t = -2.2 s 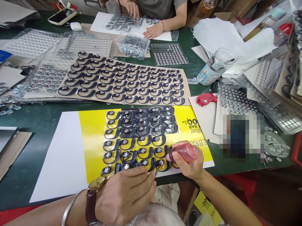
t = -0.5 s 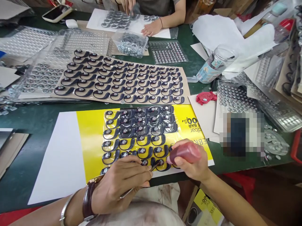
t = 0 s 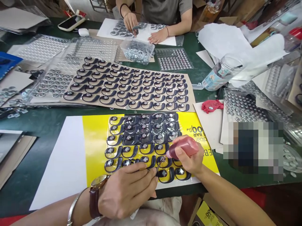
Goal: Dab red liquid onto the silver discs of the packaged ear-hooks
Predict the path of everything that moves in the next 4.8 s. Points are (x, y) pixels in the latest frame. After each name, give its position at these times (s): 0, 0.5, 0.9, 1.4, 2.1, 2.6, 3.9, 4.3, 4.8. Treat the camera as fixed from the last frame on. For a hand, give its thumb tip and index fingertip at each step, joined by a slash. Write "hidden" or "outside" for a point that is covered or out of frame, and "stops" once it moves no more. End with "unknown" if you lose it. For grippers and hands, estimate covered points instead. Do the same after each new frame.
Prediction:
red liquid squeeze bottle: (184, 148) (180, 147) (182, 148) (180, 146) (183, 148) (187, 146) (177, 135) (178, 136) (181, 136)
thin metal tweezers: (155, 176) (157, 173) (157, 174) (157, 173) (156, 172) (149, 171) (155, 158) stops
left hand: (154, 192)/(157, 180) (154, 200)/(159, 186) (154, 197)/(158, 186) (153, 196)/(157, 184) (153, 190)/(157, 181) (146, 179)/(157, 175) (153, 177)/(156, 168) stops
right hand: (174, 149)/(173, 144) (170, 150)/(169, 147) (173, 148)/(173, 144) (171, 146)/(170, 144) (174, 147)/(175, 152) (178, 145)/(176, 142) (168, 135)/(170, 134) (168, 137)/(170, 134) (171, 136)/(172, 133)

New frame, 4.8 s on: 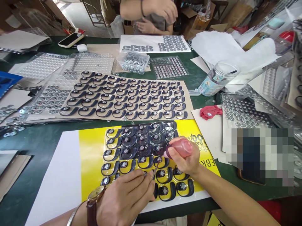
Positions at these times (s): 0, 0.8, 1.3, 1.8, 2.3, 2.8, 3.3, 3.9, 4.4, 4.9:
red liquid squeeze bottle: (180, 149) (179, 147) (178, 148) (181, 143) (178, 134) (173, 137) (176, 135) (177, 134) (178, 135) (174, 137)
thin metal tweezers: (154, 174) (154, 174) (150, 174) (143, 169) (149, 154) (153, 157) (154, 155) (154, 154) (153, 153) (148, 152)
left hand: (152, 197)/(155, 186) (150, 196)/(155, 184) (145, 187)/(156, 180) (142, 174)/(151, 171) (150, 169)/(155, 162) (148, 178)/(158, 168) (149, 178)/(157, 167) (147, 178)/(157, 166) (147, 173)/(155, 164) (142, 160)/(152, 157)
right hand: (169, 150)/(170, 146) (169, 148)/(169, 146) (167, 150)/(167, 149) (171, 145)/(170, 142) (170, 134)/(170, 131) (164, 138)/(166, 134) (167, 134)/(167, 132) (168, 135)/(168, 132) (168, 135)/(169, 133) (166, 137)/(167, 135)

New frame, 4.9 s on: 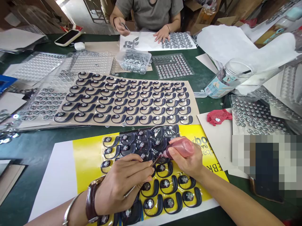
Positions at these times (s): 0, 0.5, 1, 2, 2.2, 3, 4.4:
red liquid squeeze bottle: (180, 149) (245, 140) (176, 127) (173, 130) (175, 130) (176, 129) (172, 115)
thin metal tweezers: (150, 167) (148, 170) (149, 153) (154, 153) (153, 152) (152, 153) (146, 141)
left hand: (144, 177)/(155, 174) (144, 180)/(155, 175) (149, 169)/(153, 160) (150, 183)/(159, 168) (148, 180)/(158, 166) (147, 174)/(155, 163) (144, 153)/(151, 146)
right hand: (171, 149)/(171, 147) (249, 131)/(232, 134) (168, 127)/(168, 125) (164, 130)/(164, 128) (165, 130)/(166, 129) (166, 129)/(166, 130) (163, 115)/(164, 116)

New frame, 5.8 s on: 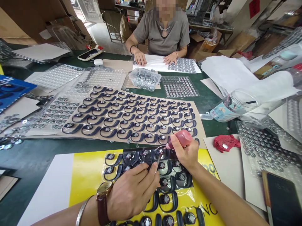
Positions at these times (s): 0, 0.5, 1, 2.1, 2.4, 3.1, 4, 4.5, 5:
red liquid squeeze bottle: (180, 140) (181, 140) (181, 140) (211, 143) (258, 201) outside outside outside outside
thin metal tweezers: (157, 164) (157, 164) (156, 163) (149, 172) outside outside outside outside outside
yellow and white sheet with packaged ear-hooks: (127, 196) (127, 196) (127, 196) (127, 196) (127, 196) (126, 203) (104, 200) stops
left hand: (154, 187)/(160, 176) (154, 186)/(160, 176) (153, 178)/(161, 172) (144, 178)/(156, 175) outside outside outside outside outside
right hand: (172, 138)/(172, 141) (172, 138)/(172, 142) (173, 139)/(172, 144) (211, 141)/(199, 146) (263, 200)/(238, 194) outside outside outside outside

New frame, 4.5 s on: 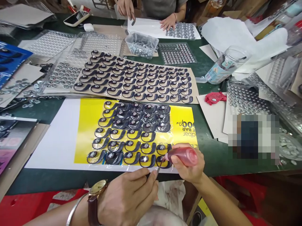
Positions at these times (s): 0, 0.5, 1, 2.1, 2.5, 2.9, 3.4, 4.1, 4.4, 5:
red liquid squeeze bottle: (183, 156) (187, 154) (185, 151) (184, 154) (187, 132) (181, 137) (181, 136) (182, 134) (184, 135) (181, 138)
thin metal tweezers: (157, 173) (157, 172) (157, 172) (148, 166) (155, 162) (157, 157) (157, 158) (157, 156) (157, 156) (151, 151)
left hand: (155, 199)/(159, 186) (156, 195)/(160, 184) (155, 195)/(159, 183) (148, 169)/(157, 168) (149, 177)/(158, 169) (153, 177)/(159, 166) (152, 179)/(160, 168) (152, 177)/(159, 167) (153, 176)/(160, 166) (146, 154)/(156, 153)
right hand: (172, 156)/(174, 151) (176, 154)/(177, 150) (174, 152)/(175, 148) (175, 155)/(176, 152) (178, 134)/(179, 131) (170, 140)/(171, 135) (171, 137)/(171, 133) (173, 134)/(173, 135) (174, 135)/(174, 135) (171, 139)/(172, 137)

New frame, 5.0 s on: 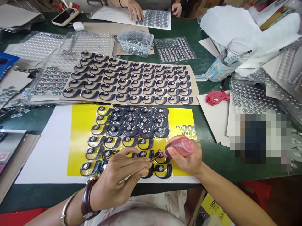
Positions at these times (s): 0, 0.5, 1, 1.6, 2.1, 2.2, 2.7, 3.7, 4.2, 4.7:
red liquid squeeze bottle: (180, 148) (182, 114) (176, 115) (175, 114) (177, 114) (177, 114) (178, 114) (171, 117) (175, 104) (171, 105)
thin metal tweezers: (147, 164) (150, 148) (154, 137) (154, 136) (155, 136) (155, 136) (154, 134) (140, 127) (148, 121) (155, 128)
left hand: (142, 168)/(152, 167) (140, 164)/(153, 157) (149, 154)/(156, 146) (148, 153)/(157, 146) (148, 153)/(157, 145) (148, 153)/(157, 145) (146, 145)/(157, 141) (144, 126)/(151, 127) (146, 132)/(153, 127) (151, 147)/(158, 138)
right hand: (169, 149)/(170, 147) (171, 116)/(173, 115) (168, 116)/(169, 115) (168, 114)/(168, 116) (168, 114)/(168, 118) (168, 113)/(168, 118) (169, 115)/(169, 121) (161, 122)/(165, 119) (167, 104)/(167, 104) (162, 106)/(163, 107)

